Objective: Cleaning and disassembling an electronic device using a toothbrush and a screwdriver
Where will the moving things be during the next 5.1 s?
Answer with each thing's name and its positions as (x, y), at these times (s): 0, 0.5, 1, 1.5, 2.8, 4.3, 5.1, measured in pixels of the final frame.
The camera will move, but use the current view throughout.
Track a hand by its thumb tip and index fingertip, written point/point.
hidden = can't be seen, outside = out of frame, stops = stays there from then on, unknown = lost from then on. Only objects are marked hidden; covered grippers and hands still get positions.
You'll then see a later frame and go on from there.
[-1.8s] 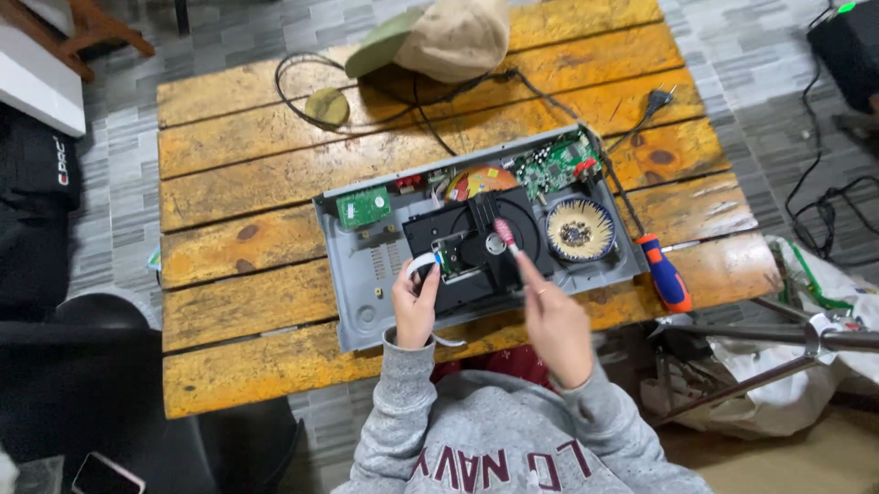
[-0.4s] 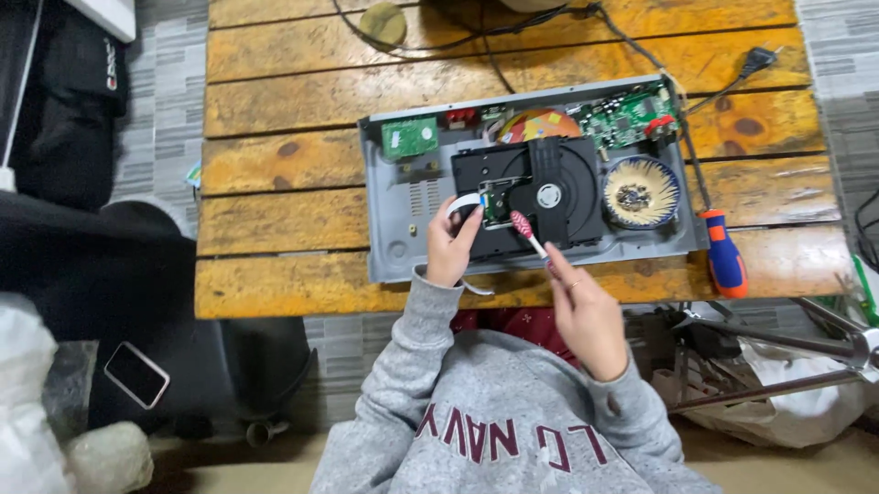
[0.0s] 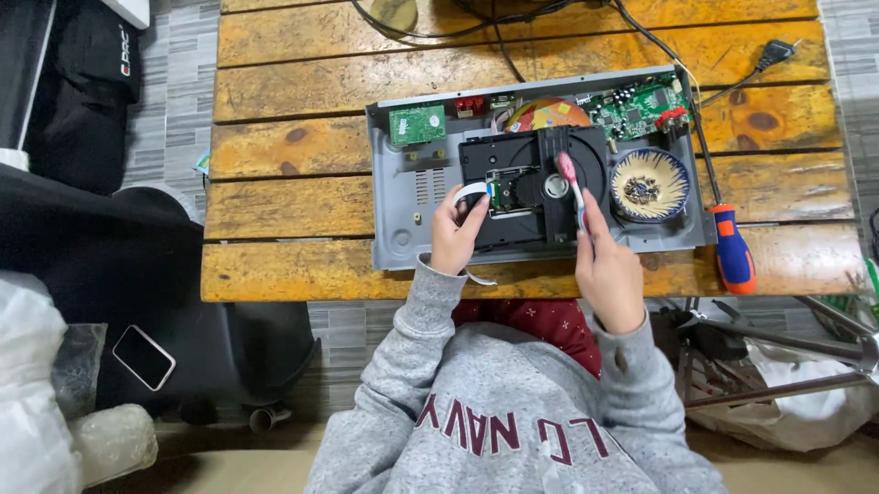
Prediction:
pink, white and blue toothbrush: (578, 198) (501, 206) (514, 181) (550, 186) (597, 196) (600, 216) (599, 258)
right hand: (579, 237)/(582, 192) (515, 245)/(504, 200) (519, 222)/(516, 172) (555, 227)/(557, 180) (599, 236)/(600, 190) (599, 256)/(602, 212) (604, 293)/(602, 250)

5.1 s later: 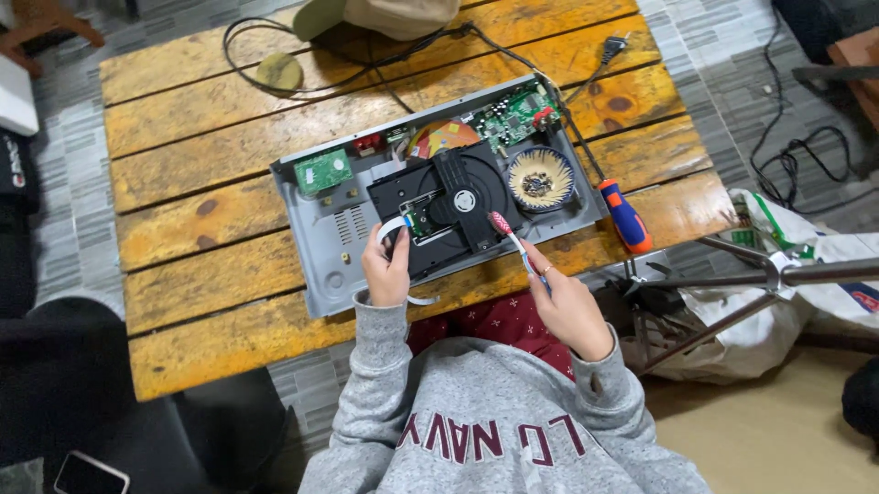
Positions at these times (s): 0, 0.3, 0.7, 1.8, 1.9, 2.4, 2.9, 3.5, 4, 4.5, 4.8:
pink, white and blue toothbrush: (519, 248) (547, 239) (583, 229) (462, 238) (444, 262) (475, 240) (462, 250) (450, 251) (443, 241) (457, 242) (451, 258)
right hand: (532, 278)/(520, 241) (554, 272)/(548, 233) (571, 262)/(587, 228) (484, 277)/(460, 235) (471, 296)/(445, 264) (498, 267)/(478, 235) (483, 282)/(462, 243) (465, 286)/(443, 246) (466, 277)/(445, 242) (474, 272)/(456, 233) (470, 287)/(451, 253)

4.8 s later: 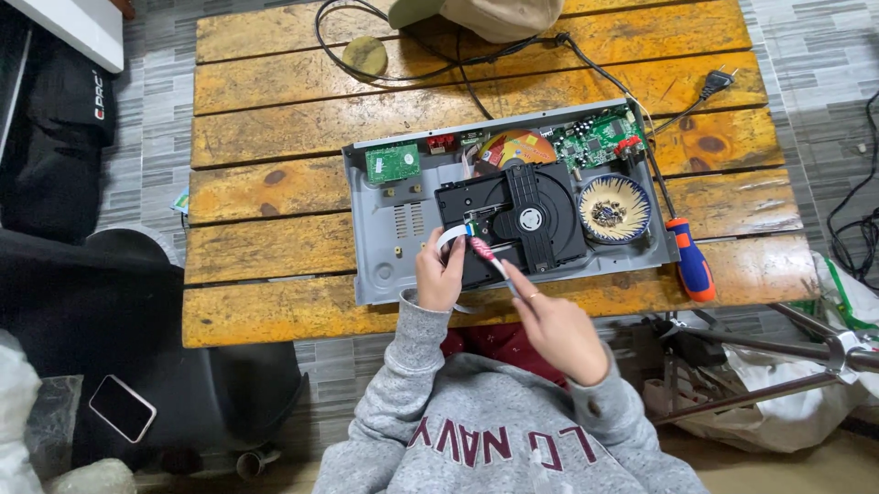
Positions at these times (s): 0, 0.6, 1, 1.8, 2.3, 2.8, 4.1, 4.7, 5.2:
pink, white and blue toothbrush: (503, 272) (512, 276) (505, 263) (534, 274) (538, 242) (582, 271) (478, 261) (487, 229) (509, 277)
right hand: (517, 305)/(503, 267) (526, 309)/(512, 267) (515, 297)/(503, 252) (541, 309)/(523, 268) (538, 283)/(526, 236) (577, 311)/(568, 263) (502, 284)/(487, 248) (514, 255)/(507, 223) (530, 307)/(515, 270)

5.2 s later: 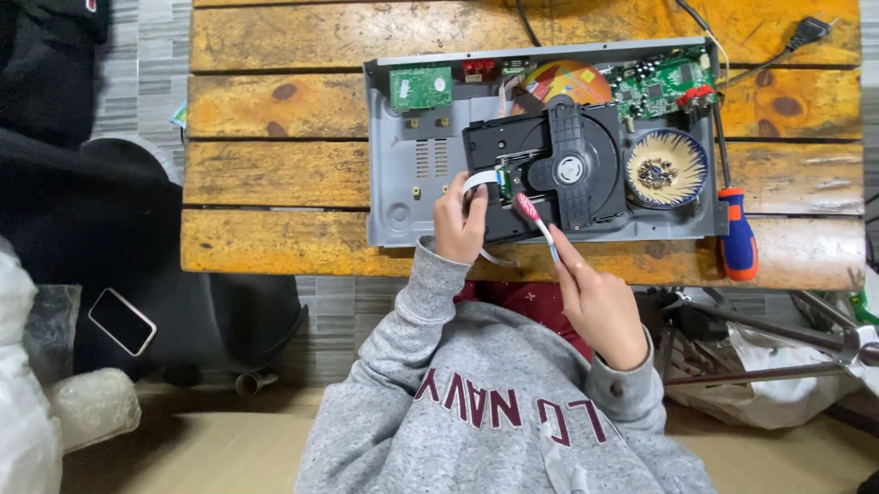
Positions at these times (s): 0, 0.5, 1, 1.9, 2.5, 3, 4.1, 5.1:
pink, white and blue toothbrush: (547, 236) (740, 266) (761, 212) (760, 188) stops
black disc drive mechanism: (545, 174) (518, 178) (461, 188) (426, 201) (406, 213) (415, 202) (501, 150) (507, 153)
power supply circuit board with wires: hidden hidden (548, 184) (548, 184) (502, 192) (587, 149) (611, 88) (611, 99)
left hand: (480, 188)/(485, 181) (458, 189)/(457, 180) (399, 205)/(391, 187) (367, 227)/(344, 207) (346, 228)/(343, 222) (344, 215)/(338, 198) (490, 193)/(493, 201) (438, 238)/(401, 185)
right hand: (556, 270)/(545, 229) (733, 289)/(754, 253) (774, 238)/(779, 215) (694, 233)/(718, 216) (511, 200)/(516, 199) (666, 149)/(659, 150) (641, 112)/(639, 121) (755, 250)/(789, 221)

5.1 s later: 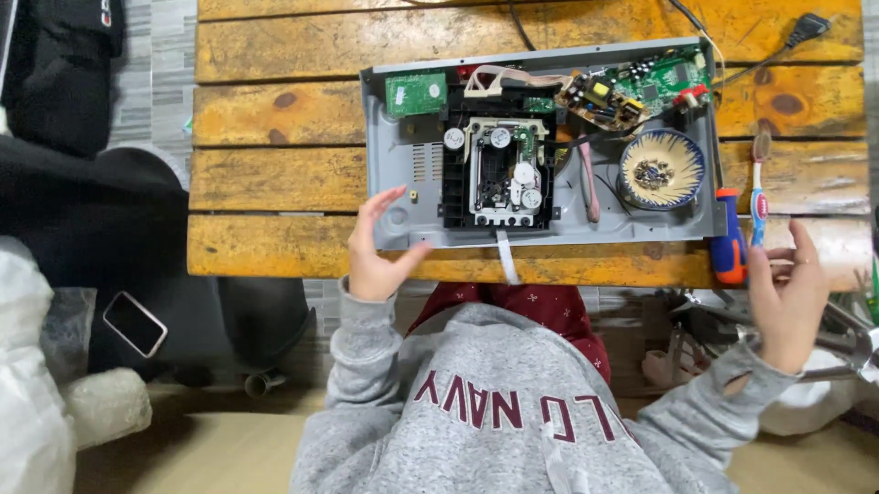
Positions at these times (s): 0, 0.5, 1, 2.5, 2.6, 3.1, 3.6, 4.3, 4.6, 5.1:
blue and orange screwdriver: (727, 217) (727, 217) (739, 215) (759, 209) (771, 203) (845, 204) (860, 216) (865, 245) (852, 249) (825, 242)
left hand: (433, 240)/(396, 188) (414, 138)/(410, 82) (407, 100)/(414, 99) (406, 104)/(414, 109) (411, 109)/(413, 111) (405, 117)/(402, 98) (409, 108)/(398, 93) (374, 110)/(368, 107) (362, 105)/(357, 104) (361, 113)/(357, 112)
right hand: (757, 248)/(793, 219) (712, 249)/(760, 219) (716, 243)/(759, 228) (720, 239)/(745, 237) (714, 237)/(744, 235) (717, 236)/(744, 238) (719, 237)/(745, 240) (717, 240)/(744, 240) (717, 240)/(744, 240) (725, 240)/(751, 241)

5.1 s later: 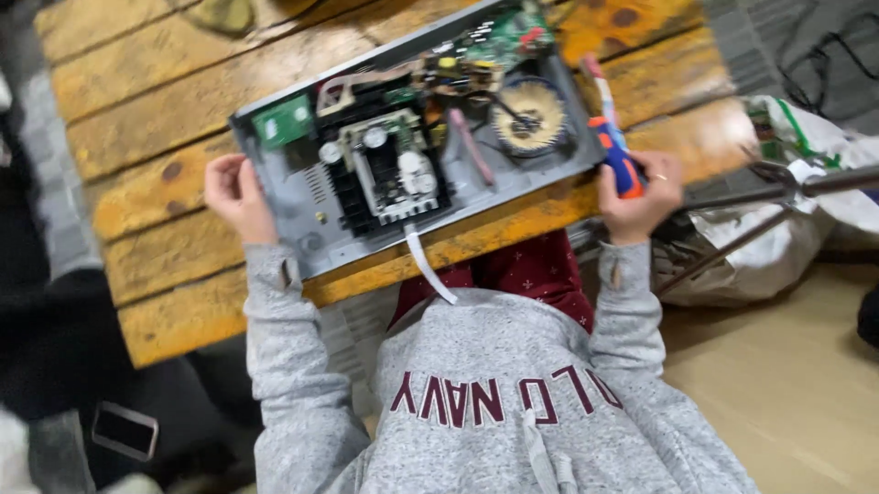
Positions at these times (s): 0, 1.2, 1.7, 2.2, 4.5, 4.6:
blue and orange screwdriver: (608, 143) hidden hidden (572, 180) (477, 128) (435, 144)
left hand: (245, 159)/(240, 159) (267, 245)/(267, 238) (278, 246)/(283, 242) (273, 240)/(273, 236) (320, 158)/(284, 109) (322, 159)/(284, 109)

